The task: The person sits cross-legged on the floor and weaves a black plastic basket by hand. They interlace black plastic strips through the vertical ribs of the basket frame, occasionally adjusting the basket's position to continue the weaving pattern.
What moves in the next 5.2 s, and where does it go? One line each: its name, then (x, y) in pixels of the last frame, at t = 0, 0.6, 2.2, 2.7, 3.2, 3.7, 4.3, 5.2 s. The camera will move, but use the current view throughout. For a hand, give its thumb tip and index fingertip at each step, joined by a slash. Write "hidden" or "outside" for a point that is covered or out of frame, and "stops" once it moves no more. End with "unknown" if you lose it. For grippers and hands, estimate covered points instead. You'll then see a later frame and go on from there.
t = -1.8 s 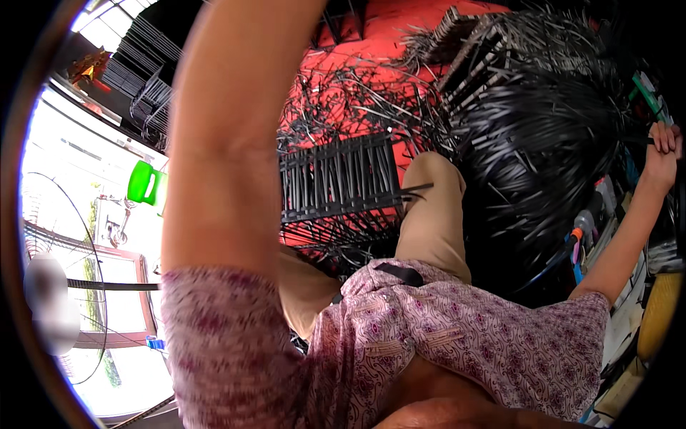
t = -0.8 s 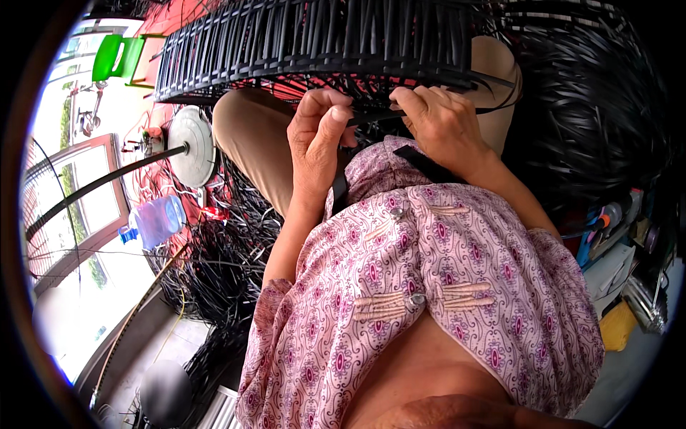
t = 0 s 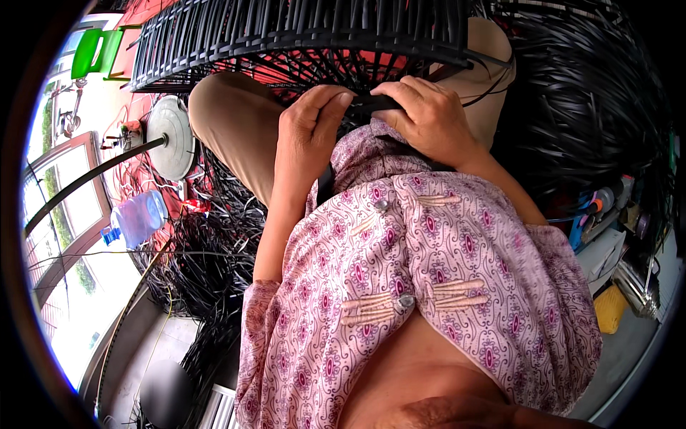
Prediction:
black woven plastic basket: (300, 32) (300, 32) (300, 32) (300, 32) (300, 32) (300, 32) (283, 21) (278, 69)
long black plastic strip: (367, 103) (378, 95) (386, 94) (387, 105) (380, 109) (395, 103) (454, 27) (403, 71)
left hand: (346, 99)/(348, 97) (362, 95)/(365, 91) (371, 89)/(368, 86) (376, 96)/(368, 86) (370, 104)/(370, 98) (382, 93)/(386, 86) (405, 18)/(385, 9) (400, 99)/(380, 76)
right hand: (381, 112)/(381, 92) (401, 100)/(394, 108) (398, 87)/(386, 95) (395, 97)/(387, 124) (389, 116)/(389, 114) (406, 104)/(404, 106) (461, 37)/(452, 38) (414, 65)/(408, 71)

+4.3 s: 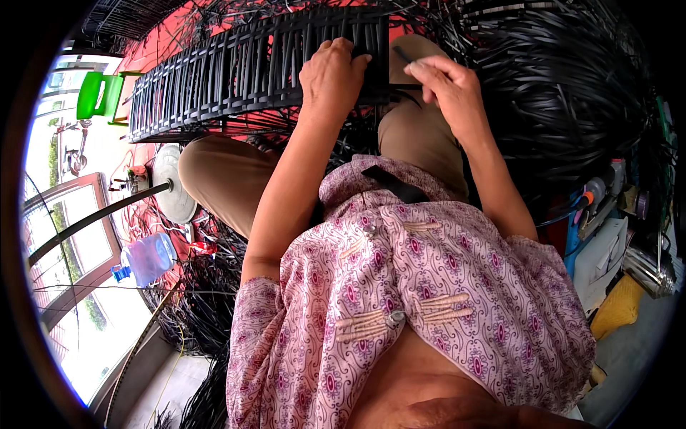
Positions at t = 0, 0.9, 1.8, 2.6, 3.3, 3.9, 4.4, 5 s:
black woven plastic basket: (263, 73) (259, 121) (268, 130) (269, 132) (266, 133) (270, 127) (273, 127) (258, 135)
long black plastic strip: (405, 58) (365, 108) (380, 118) (376, 129) (352, 120) (352, 111) (350, 114) (305, 135)
left hand: (365, 57)/(347, 51) (368, 134)/(347, 116) (373, 117)/(359, 102) (366, 129)/(361, 120) (336, 119)/(328, 112) (343, 114)/(338, 108) (343, 118)/(339, 105) (288, 138)/(288, 136)
right hand: (412, 66)/(406, 68) (373, 101)/(370, 108) (390, 119)/(391, 120) (385, 131)/(388, 127) (363, 117)/(359, 111) (359, 113)/(360, 107) (358, 118)/(359, 112) (321, 141)/(313, 125)

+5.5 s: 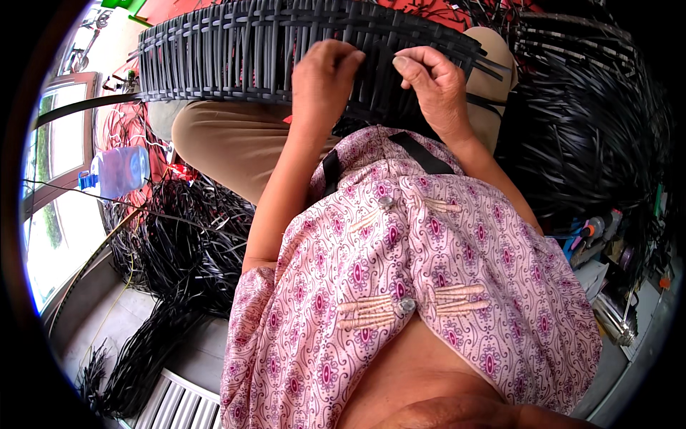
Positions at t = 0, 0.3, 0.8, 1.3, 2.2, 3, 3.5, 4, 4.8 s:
long black plastic strip: (386, 58) (386, 60) (374, 63) (369, 66) (306, 50) (333, 53) (321, 61) (273, 36) (310, 44)
left hand: (362, 56)/(353, 52) (371, 63)/(356, 57) (358, 58)/(353, 55) (355, 65)/(358, 53) (291, 45)/(293, 49) (324, 57)/(321, 53) (313, 59)/(310, 60) (256, 37)/(260, 35) (300, 44)/(296, 43)
right hand: (396, 62)/(395, 62) (397, 62)/(396, 64) (388, 68)/(393, 71) (381, 72)/(380, 67) (318, 56)/(315, 47) (341, 54)/(345, 51) (330, 60)/(336, 49) (285, 37)/(285, 36) (317, 41)/(324, 47)

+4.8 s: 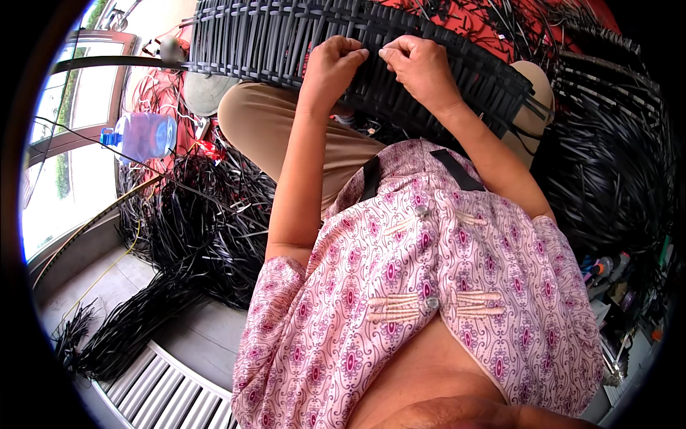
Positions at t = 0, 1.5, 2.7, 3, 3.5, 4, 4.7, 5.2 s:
long black plastic strip: (374, 51) (352, 43) (286, 22) (316, 16) (322, 32) (319, 33) (282, 23) (294, 12)
left hand: (365, 49)/(359, 47) (342, 50)/(332, 47) (275, 22)/(278, 20) (308, 35)/(302, 33) (312, 37)/(308, 34) (311, 35)/(316, 33) (268, 24)/(269, 28) (284, 19)/(284, 23)
right hand: (383, 50)/(388, 57) (359, 35)/(363, 39) (301, 21)/(301, 13) (328, 14)/(326, 18) (329, 29)/(333, 28) (328, 31)/(330, 29) (293, 24)/(293, 11) (305, 9)/(307, 16)

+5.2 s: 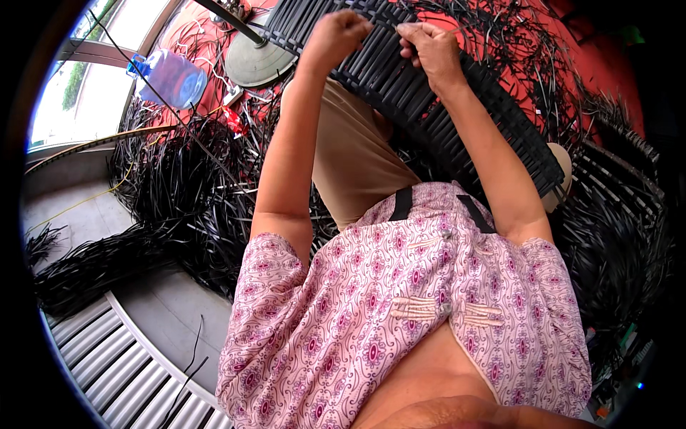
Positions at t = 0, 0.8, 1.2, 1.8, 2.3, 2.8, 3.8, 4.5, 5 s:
black woven plastic basket: (418, 84) (418, 84) (418, 84) (418, 84) (423, 96) (447, 82) (499, 123) (501, 114) (501, 114)
long black plastic strip: (388, 26) (385, 43) (382, 43) (356, 32) (297, 15) (310, 22) (377, 55) (542, 125) (526, 121)
left hand: (373, 28)/(369, 30) (376, 46)/(369, 43) (375, 40)/(376, 41) (342, 26)/(341, 29) (279, 6)/(278, 9) (283, 17)/(286, 20) (334, 43)/(335, 44) (545, 69)/(538, 68) (485, 84)/(480, 82)
right hand: (399, 28)/(396, 35) (397, 41)/(399, 54) (395, 46)/(398, 50) (417, 44)/(425, 30) (569, 161)/(562, 163) (597, 132)/(586, 130) (581, 76)/(583, 68) (554, 99)/(536, 97) (547, 136)/(537, 130)

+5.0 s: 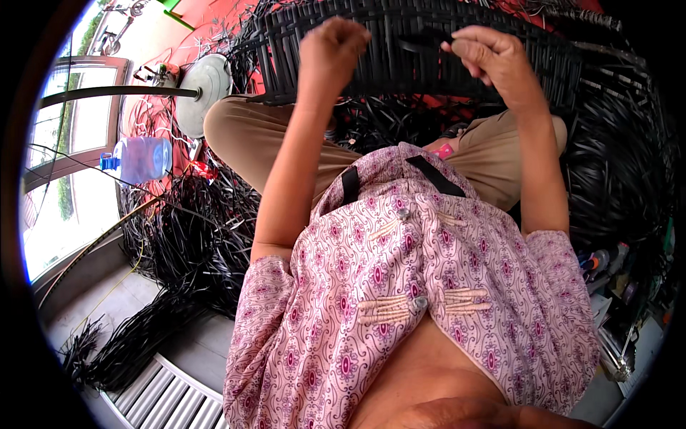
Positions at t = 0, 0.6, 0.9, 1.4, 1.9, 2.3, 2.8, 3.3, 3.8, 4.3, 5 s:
black woven plastic basket: (418, 51) (418, 51) (418, 51) (418, 51) (418, 51) (409, 49) (402, 47) stops
long black plastic strip: (420, 43) (389, 65) (389, 48) (383, 48) (360, 37) (303, 47) (292, 16) (372, 68) (351, 44) (350, 42) (335, 42)
left hand: (363, 31)/(359, 32) (374, 47)/(363, 48) (371, 48)/(362, 44) (376, 50)/(365, 43) (332, 44)/(332, 47) (249, 63)/(254, 65) outside/(272, 1) (350, 49)/(334, 51) (339, 48)/(331, 44) (343, 50)/(338, 44) (330, 43)/(324, 48)
right hand: (453, 46)/(444, 47) (403, 70)/(403, 75) (402, 45)/(406, 50) (390, 44)/(395, 45) (385, 44)/(371, 19) (380, 42)/(361, 28) (307, 25)/(303, 23) (385, 68)/(389, 74) (360, 44)/(372, 46) (357, 43)/(367, 42) (343, 32)/(346, 17)

